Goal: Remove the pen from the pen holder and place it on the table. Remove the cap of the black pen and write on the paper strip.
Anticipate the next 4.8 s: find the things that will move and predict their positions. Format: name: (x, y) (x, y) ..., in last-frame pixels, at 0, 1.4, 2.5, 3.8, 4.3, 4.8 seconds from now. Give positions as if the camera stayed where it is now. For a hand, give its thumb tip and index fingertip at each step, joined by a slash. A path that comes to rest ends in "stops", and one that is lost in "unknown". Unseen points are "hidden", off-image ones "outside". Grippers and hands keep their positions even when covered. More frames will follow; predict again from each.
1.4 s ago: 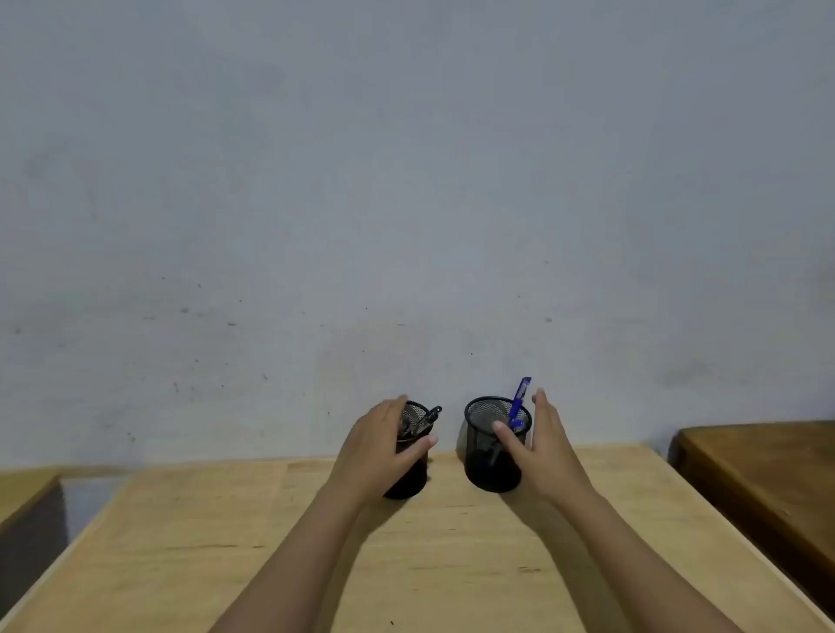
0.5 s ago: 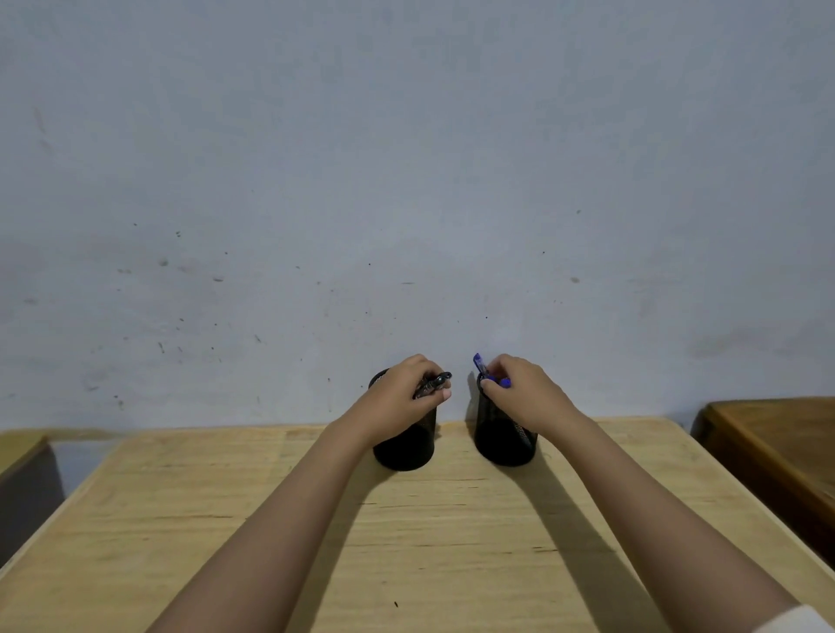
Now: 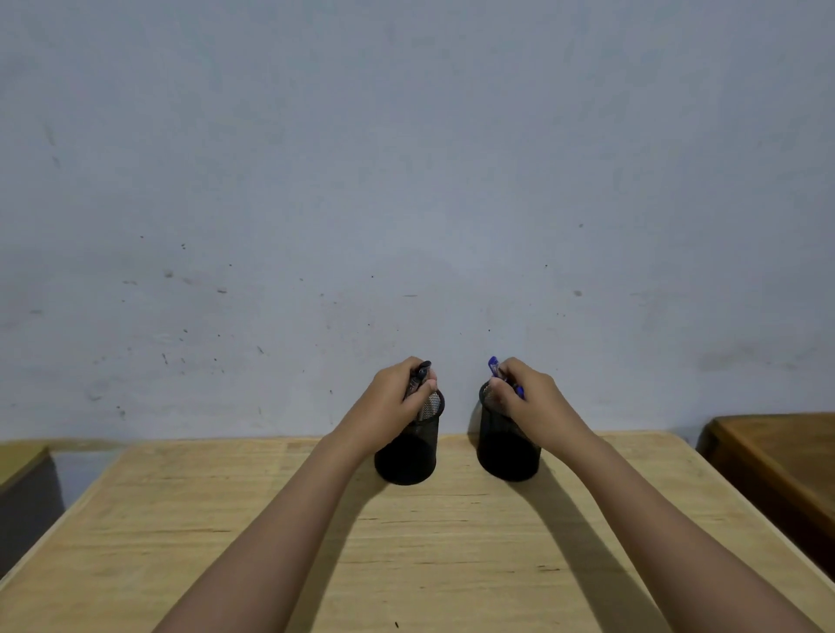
pair of blue pens: (506, 380) (524, 547) outside stops
bunch of black pens: (419, 377) (393, 522) (351, 592) stops
black pen: hidden hidden (362, 518) (483, 494) (613, 490) (530, 546)
black pen cap: hidden hidden hidden (379, 520) (191, 544) (276, 589)
left hand: (434, 379)/(434, 385) (433, 540)/(431, 504) (268, 573)/(254, 520) (369, 523)/(384, 515) (176, 549)/(185, 530) (269, 595)/(272, 569)
right hand: (493, 378)/(499, 393) (485, 552)/(485, 499) (406, 537)/(393, 527) (426, 508)/(423, 496) (556, 485)/(562, 478) (460, 548)/(475, 537)

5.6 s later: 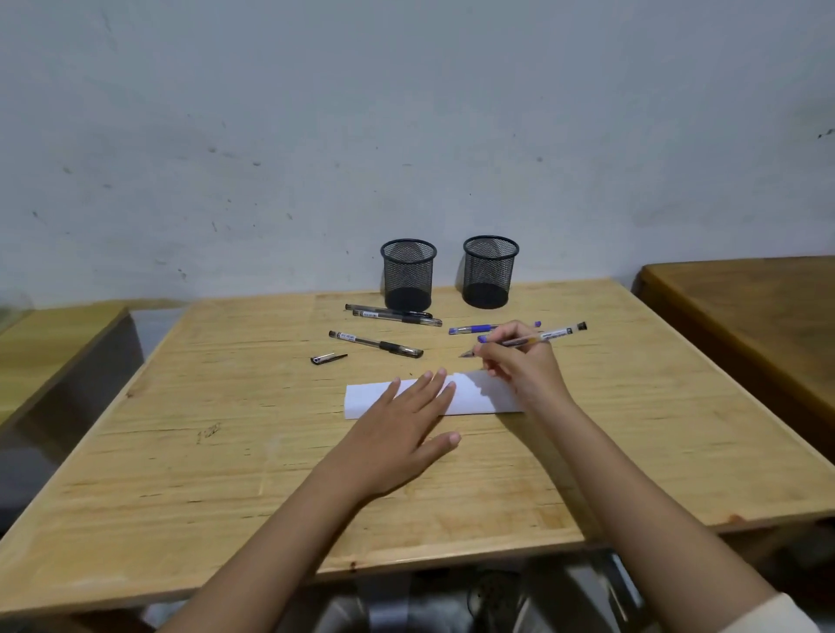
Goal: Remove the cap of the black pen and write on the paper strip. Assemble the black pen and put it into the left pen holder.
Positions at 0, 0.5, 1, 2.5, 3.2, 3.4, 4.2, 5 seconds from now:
black pen: (526, 339) (514, 365) (507, 361) (508, 360) (508, 362) (529, 359) (518, 296) (472, 294)
black pen cap: (327, 358) (327, 358) (327, 358) (327, 358) (327, 358) (327, 358) (330, 357) (398, 320)
left hand: (457, 433)/(456, 376) (455, 437)/(453, 385) (455, 436)/(456, 386) (457, 436)/(457, 388) (455, 435)/(456, 387) (457, 435)/(455, 386) (336, 344)/(337, 337) (400, 331)/(401, 315)
right hand: (473, 351)/(489, 345) (469, 376)/(489, 374) (466, 382)/(486, 380) (469, 382)/(488, 382) (472, 383)/(486, 381) (481, 373)/(504, 371) (489, 302)/(489, 288) (439, 315)/(438, 301)

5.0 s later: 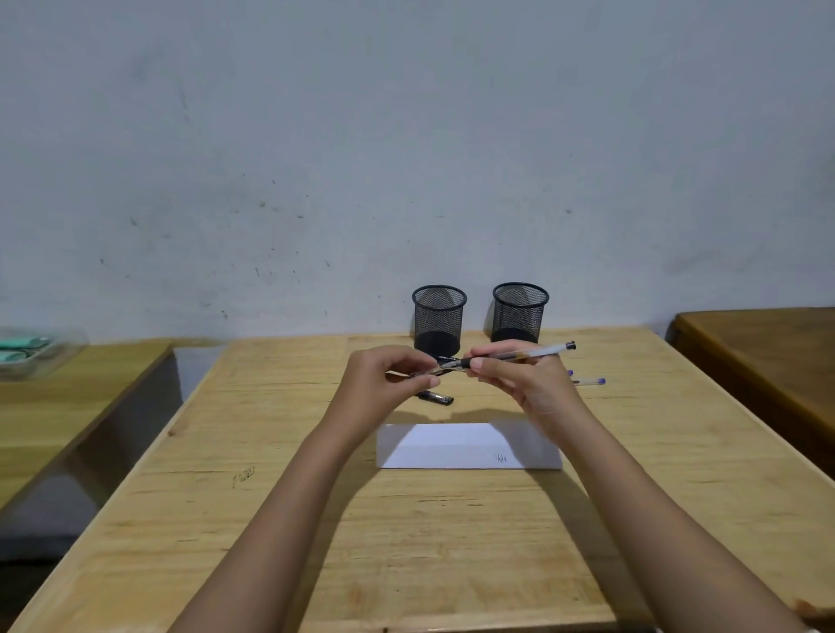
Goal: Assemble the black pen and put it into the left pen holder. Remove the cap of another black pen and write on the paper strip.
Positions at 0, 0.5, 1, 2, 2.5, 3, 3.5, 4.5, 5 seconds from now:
black pen: (513, 356) (514, 364) (464, 339) (465, 294) (453, 306) (443, 312) stops
black pen: (432, 395) (432, 395) (432, 395) (432, 395) (432, 395) (390, 370) (380, 313) (602, 307) (553, 345)
black pen cap: (433, 372) (454, 368) (409, 338) hidden hidden hidden hidden hidden hidden
black pen cap: (442, 399) (442, 399) (442, 399) (442, 399) (442, 399) (418, 385) (388, 368) (281, 336) (362, 400)
left hand: (435, 382)/(436, 367) (449, 368)/(448, 356) (406, 343)/(405, 332) (445, 307)/(435, 291) (429, 303)/(404, 286) (348, 404)/(323, 377) (373, 364)/(368, 354) (282, 342)/(283, 331) (364, 404)/(363, 397)
right hand: (473, 368)/(472, 353) (478, 369)/(475, 354) (486, 338)/(486, 326) (448, 292)/(452, 290) (461, 295)/(457, 286) (405, 383)/(400, 377) (398, 341)/(400, 329) (573, 319)/(575, 309) (505, 357)/(516, 354)

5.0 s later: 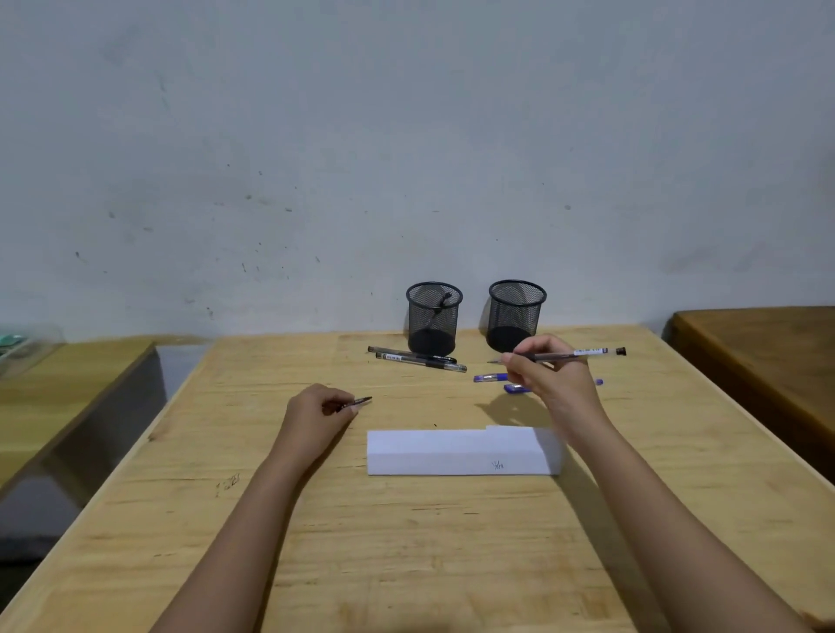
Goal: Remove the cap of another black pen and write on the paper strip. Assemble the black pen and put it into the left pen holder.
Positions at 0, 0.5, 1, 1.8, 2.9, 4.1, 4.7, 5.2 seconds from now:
black pen: (560, 355) (581, 393) (572, 416) (550, 416) (546, 416) (569, 413) (539, 370) (483, 365)
left hand: (355, 406)/(355, 399) (485, 443)/(484, 421) (502, 510)/(494, 440) (497, 505)/(492, 443) (498, 505)/(491, 444) (501, 504)/(485, 436) (351, 391)/(347, 373) (362, 391)/(363, 387)
right hand: (503, 359)/(514, 356) (517, 402)/(538, 395) (509, 421)/(533, 417) (501, 436)/(524, 437) (500, 435)/(518, 438) (522, 407)/(523, 397) (509, 369)/(501, 355) (455, 370)/(445, 358)

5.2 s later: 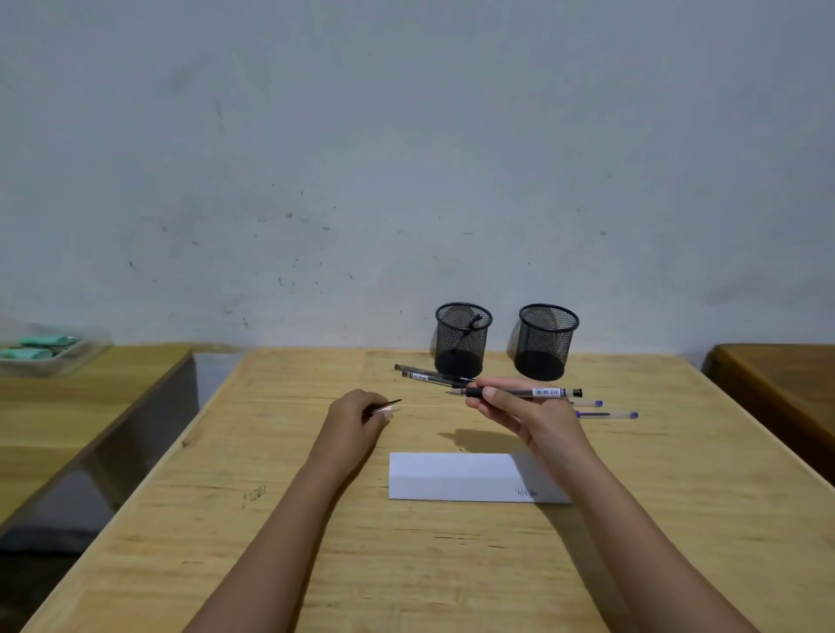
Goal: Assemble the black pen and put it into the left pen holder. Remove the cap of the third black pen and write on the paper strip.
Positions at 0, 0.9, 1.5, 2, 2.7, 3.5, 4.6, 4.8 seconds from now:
black pen: (514, 392) (521, 392) (476, 391) (536, 298) (489, 315) (477, 326) stops
black pen: (434, 380) (434, 380) (434, 380) (434, 380) (434, 380) (442, 378) (496, 352) (523, 356)
black pen cap: (384, 407) (456, 389) (434, 368) (570, 266) hidden hidden hidden hidden
black pen cap: hidden hidden hidden hidden hidden hidden (444, 361) (460, 358)
left hand: (389, 410)/(390, 406) (458, 399)/(452, 379) (433, 374)/(432, 357) (454, 291)/(445, 274) (465, 330)/(460, 310) (393, 405)/(372, 379) (430, 360)/(440, 363) (451, 362)/(455, 351)
right hand: (485, 395)/(476, 382) (492, 395)/(479, 379) (500, 417)/(495, 398) (505, 319)/(516, 310) (482, 314)/(480, 311) (457, 385)/(453, 383) (472, 364)/(479, 356) (490, 366)/(502, 357)

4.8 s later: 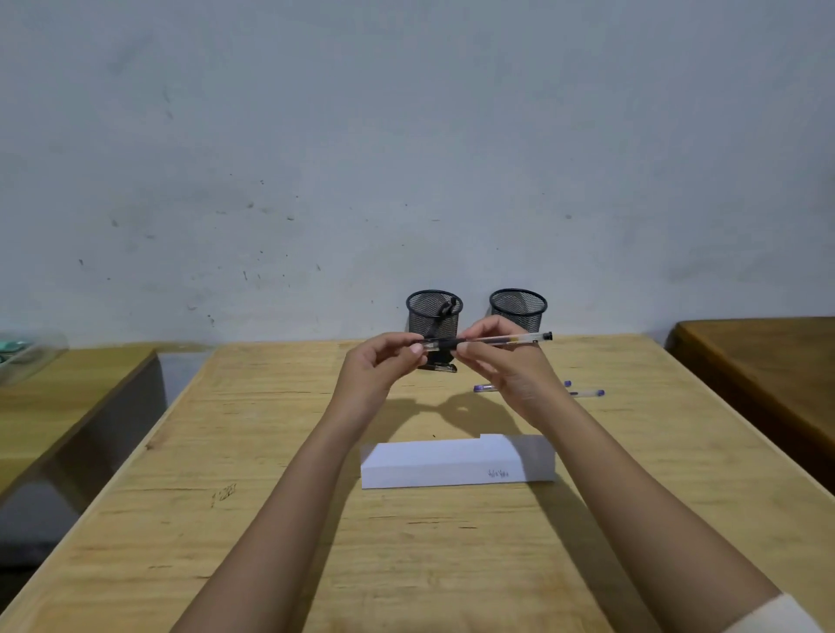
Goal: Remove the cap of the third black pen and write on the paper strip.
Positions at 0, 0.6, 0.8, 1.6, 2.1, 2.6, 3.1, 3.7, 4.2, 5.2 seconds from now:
black pen: (488, 341) (491, 354) (483, 362) (469, 358) (547, 367) (550, 376) (581, 405) (572, 437) (565, 430) (560, 428)
black pen cap: (428, 346) (429, 360) (420, 368) (415, 370) (337, 403) (342, 400) stops
left hand: (419, 350)/(423, 339) (418, 362)/(423, 354) (409, 371)/(414, 362) (397, 372)/(401, 365) (339, 405)/(340, 401) (385, 375)/(381, 362) (490, 472)/(496, 441) (493, 485)/(489, 435) stops
right hand: (457, 352)/(468, 343) (449, 363)/(455, 352) (440, 371)/(444, 361) (445, 364)/(446, 354) (503, 362)/(520, 357) (506, 368)/(504, 362) (521, 401)/(528, 395) (511, 438)/(534, 439) (511, 448)/(531, 451) (511, 451)/(522, 453)

